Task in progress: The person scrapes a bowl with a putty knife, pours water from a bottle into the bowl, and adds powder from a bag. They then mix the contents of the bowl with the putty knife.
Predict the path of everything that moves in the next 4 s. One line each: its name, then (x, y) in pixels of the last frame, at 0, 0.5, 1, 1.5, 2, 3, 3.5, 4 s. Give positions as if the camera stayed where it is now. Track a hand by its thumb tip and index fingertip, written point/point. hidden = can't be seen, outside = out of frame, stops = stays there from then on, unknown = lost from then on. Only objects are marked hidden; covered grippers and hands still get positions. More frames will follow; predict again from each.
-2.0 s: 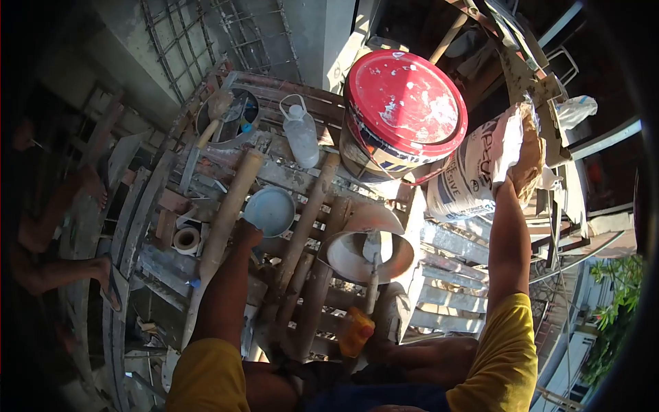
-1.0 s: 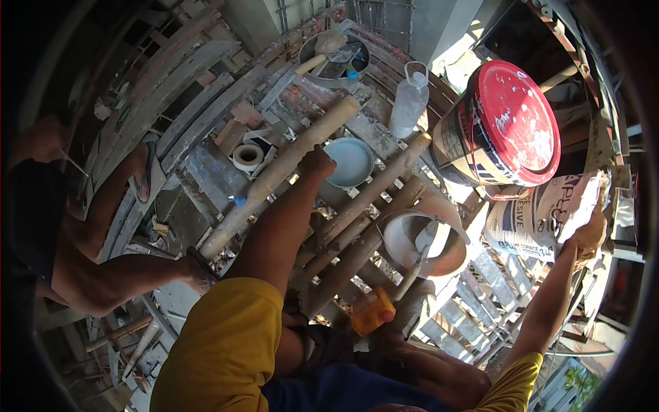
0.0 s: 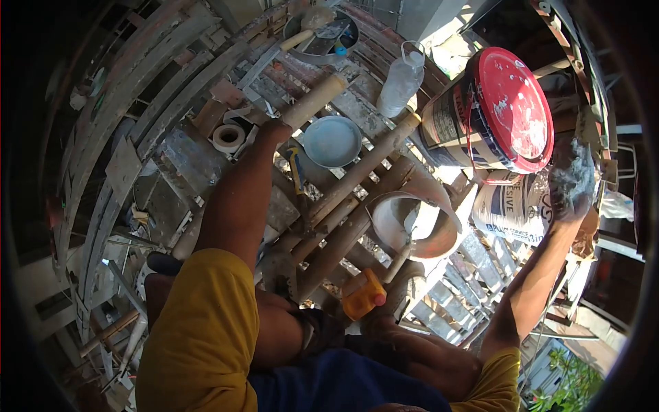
left hand: (291, 129)/(277, 128) (292, 150)/(283, 136) (292, 154)/(287, 140) (293, 148)/(282, 141) (292, 150)/(288, 143) (293, 148)/(287, 143) (294, 147)/(285, 141) (299, 145)/(288, 140)
right hand: (589, 160)/(582, 146) (347, 119)/(340, 119) (346, 148)/(338, 139) (354, 151)/(345, 140) (353, 148)/(351, 138) (352, 131)/(350, 131) (366, 136)/(357, 126) (411, 148)/(411, 148)

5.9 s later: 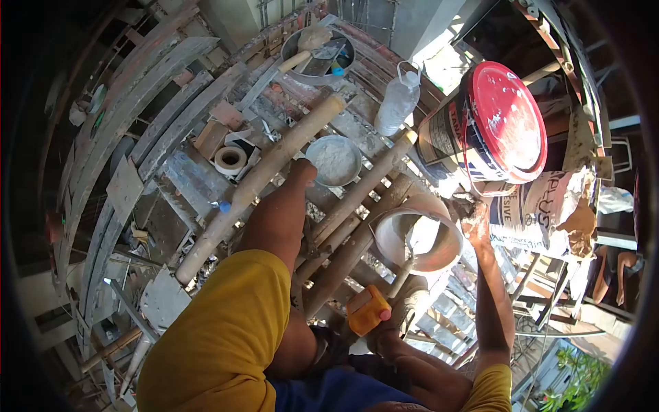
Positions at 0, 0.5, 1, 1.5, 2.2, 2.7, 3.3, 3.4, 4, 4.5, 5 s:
light blue plastic bowl: (334, 161) (345, 157) (394, 156) (431, 178) (435, 187) (453, 198) (451, 198) (452, 198) (454, 203) (451, 196) (446, 206)
left hand: (309, 181)/(306, 176) (322, 162)/(323, 155) (363, 158)/(370, 157) (400, 173)/(407, 165) (407, 180)/(410, 168) (430, 189)/(429, 173) (429, 186)/(429, 171) (430, 186)/(429, 171) (433, 190)/(430, 173) (428, 184)/(429, 180) (421, 192)/(424, 185)
right hand: (461, 207)/(460, 200) (527, 210)/(526, 195) (580, 210)/(577, 206) (544, 230)/(543, 229) (592, 209)/(590, 198) (449, 212)/(444, 194) (476, 213)/(474, 201) (479, 209)/(479, 197) (477, 190)/(458, 183) (464, 221)/(467, 191) (570, 215)/(569, 214)

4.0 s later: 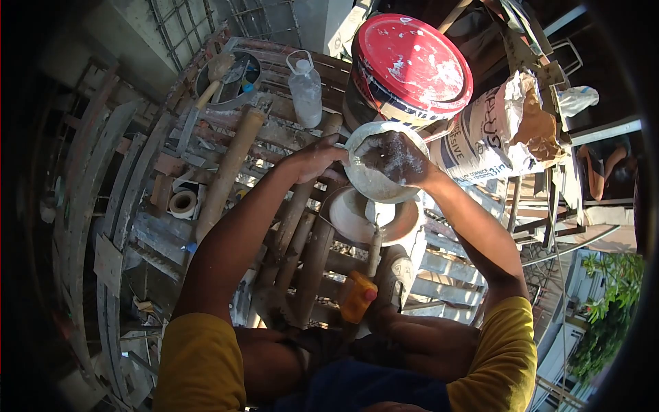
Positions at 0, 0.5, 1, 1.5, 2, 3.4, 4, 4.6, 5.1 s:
light blue plastic bowl: (384, 162) (378, 156) (378, 168) (383, 171) (386, 173) (382, 178) (383, 178) stops
left hand: (350, 158)/(348, 144) (343, 154)/(349, 151) (340, 164)/(346, 157) (346, 166)/(350, 156) (353, 168)/(355, 161) (344, 171)/(353, 174) (348, 175)/(356, 168) (353, 171)/(360, 164) (354, 171)/(360, 162)
right hand: (395, 139)/(373, 141) (396, 174)/(388, 144) (524, 126)/(523, 125) (508, 140)/(508, 139) (492, 107)/(486, 99) (509, 131)/(510, 133) (531, 118)/(529, 112) (386, 181)/(376, 171) (396, 186)/(389, 175)

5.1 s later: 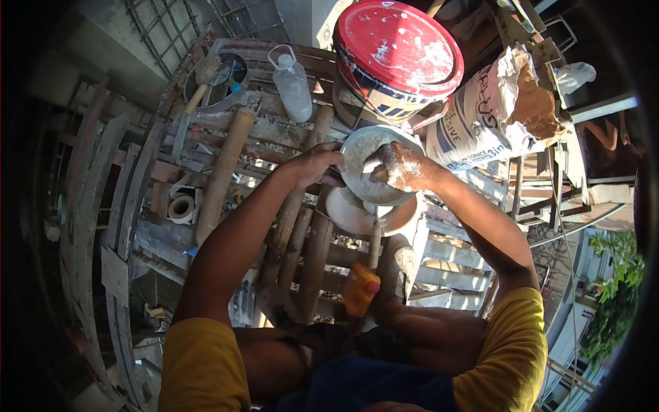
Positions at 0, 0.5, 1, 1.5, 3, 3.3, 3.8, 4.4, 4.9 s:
light blue plastic bowl: (380, 165) (380, 160) (379, 147) (377, 149) (348, 113) (338, 115) (325, 105) (329, 104) (286, 120)
plaster-stained mixing pail: (371, 213) (371, 213) (371, 213) (371, 213) (371, 213) (371, 202) (368, 198) (368, 197) (346, 216)
putty knife: (378, 213) (378, 213) (378, 213) (378, 213) (378, 213) (377, 202) (373, 201) (373, 201) (345, 215)
left hand: (344, 163)/(350, 153) (341, 161)/(350, 152) (345, 163)/(360, 162) (343, 164)/(354, 161) (322, 130)/(325, 127) (314, 131)/(317, 132) (304, 131)/(315, 129) (308, 120)/(303, 114) (261, 133)/(275, 145)
right hand: (389, 175)/(381, 164) (424, 144)/(419, 122) (424, 134)/(413, 115) (412, 145)/(413, 122) (390, 184)/(389, 175) (378, 242)/(377, 223) (375, 249)/(369, 232) (377, 239)/(371, 225) (365, 226)/(359, 222)

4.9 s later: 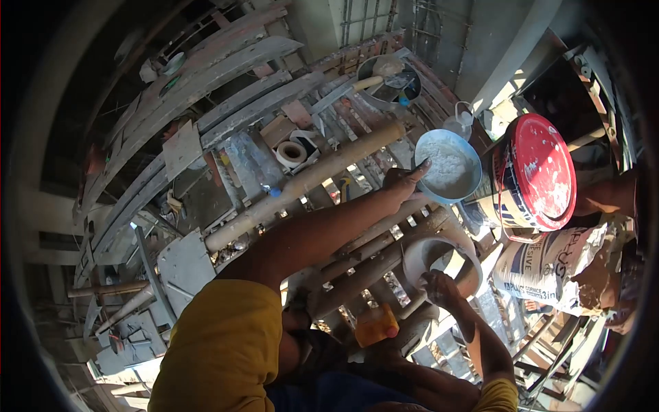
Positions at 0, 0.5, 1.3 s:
light blue plastic bowl: (447, 165) (311, 169) (192, 219)
plaster-stained mixing pail: (441, 266) (430, 271) (356, 246)
left hand: (428, 161)/(422, 174) (292, 177)/(298, 188) (167, 238)/(189, 244)
right hand: (425, 282)/(425, 276) (402, 244)/(390, 236) (388, 253)/(381, 244)

